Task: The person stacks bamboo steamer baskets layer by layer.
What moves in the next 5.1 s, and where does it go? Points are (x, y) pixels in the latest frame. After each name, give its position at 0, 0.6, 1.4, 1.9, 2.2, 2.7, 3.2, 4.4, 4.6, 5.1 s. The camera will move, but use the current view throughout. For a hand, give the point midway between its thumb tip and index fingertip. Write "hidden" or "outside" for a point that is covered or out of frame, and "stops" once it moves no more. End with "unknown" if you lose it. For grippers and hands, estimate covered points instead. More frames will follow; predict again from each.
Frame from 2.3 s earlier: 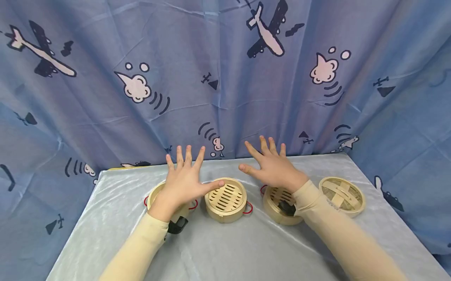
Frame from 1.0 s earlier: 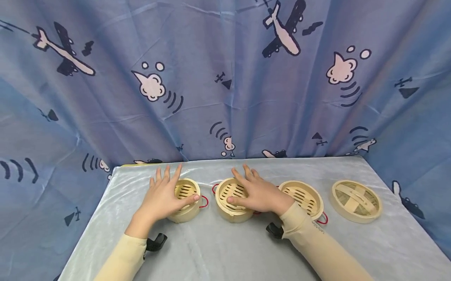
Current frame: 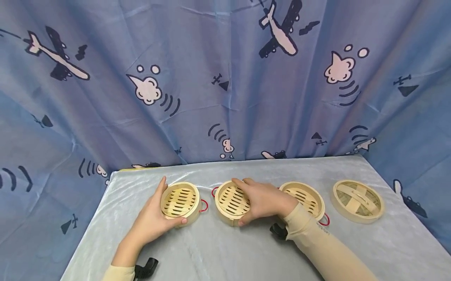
bamboo steamer basket with red handles: (234, 201) (233, 200) (222, 189) (204, 188) (196, 188) (186, 191) (180, 193) (175, 194) stops
left hand: (184, 196) (183, 198) (182, 198) (182, 198) (180, 198) (179, 198) (178, 198) (175, 198) stops
right hand: (242, 200) (242, 198) (231, 186) (214, 184) (206, 186) (198, 187) (191, 187) (185, 189) stops

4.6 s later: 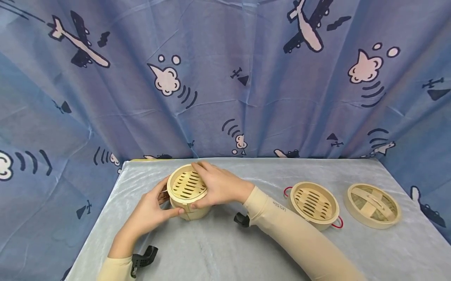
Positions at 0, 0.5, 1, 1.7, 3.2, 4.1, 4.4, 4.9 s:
right hand: (199, 183) (198, 183) (197, 184) (202, 181) (273, 193) (315, 199) (323, 204) (325, 202)

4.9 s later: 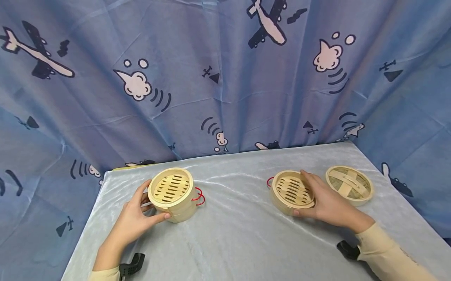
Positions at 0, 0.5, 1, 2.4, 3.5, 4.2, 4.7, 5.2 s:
bamboo steamer basket with red handles: (293, 191) (287, 191) (271, 187) (227, 176) (201, 176) (191, 175) (181, 175) (175, 176)
right hand: (303, 189) (297, 188) (282, 183) (239, 173) (213, 170) (202, 170) (194, 170) (187, 171)

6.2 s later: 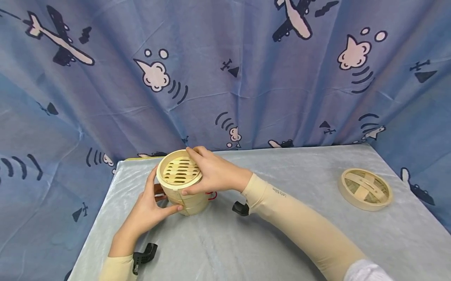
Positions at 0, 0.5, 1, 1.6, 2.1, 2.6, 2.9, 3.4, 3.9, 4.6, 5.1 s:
right hand: (193, 168) (194, 169) (203, 167) (226, 161) (243, 163) (260, 164) (272, 167) (293, 168) (310, 167) (339, 172) (359, 181)

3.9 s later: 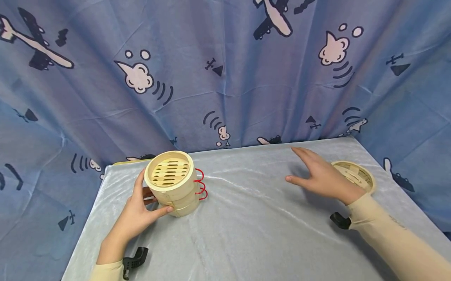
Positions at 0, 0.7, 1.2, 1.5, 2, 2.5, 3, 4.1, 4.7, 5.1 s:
woven bamboo steamer lid: (351, 179) (351, 179) (351, 179) (351, 179) (350, 179) (350, 179) (346, 179) (308, 171) (286, 171) (266, 169)
right hand: (296, 162) (325, 166) (344, 174) (350, 179) (350, 182) (351, 181) (348, 180) (310, 174) (290, 175) (270, 175)

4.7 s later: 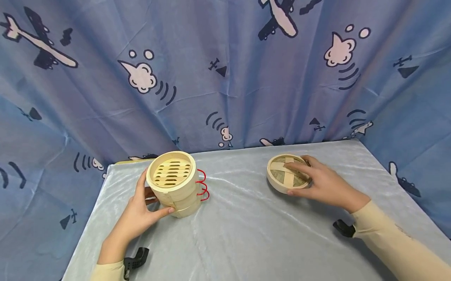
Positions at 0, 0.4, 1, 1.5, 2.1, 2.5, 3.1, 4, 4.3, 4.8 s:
woven bamboo steamer lid: (290, 173) (269, 171) (249, 167) (235, 164) (221, 162) (204, 163) (186, 163) (168, 162) stops
right hand: (293, 177) (273, 177) (254, 174) (241, 172) (227, 170) (211, 172) (193, 171) (176, 170) stops

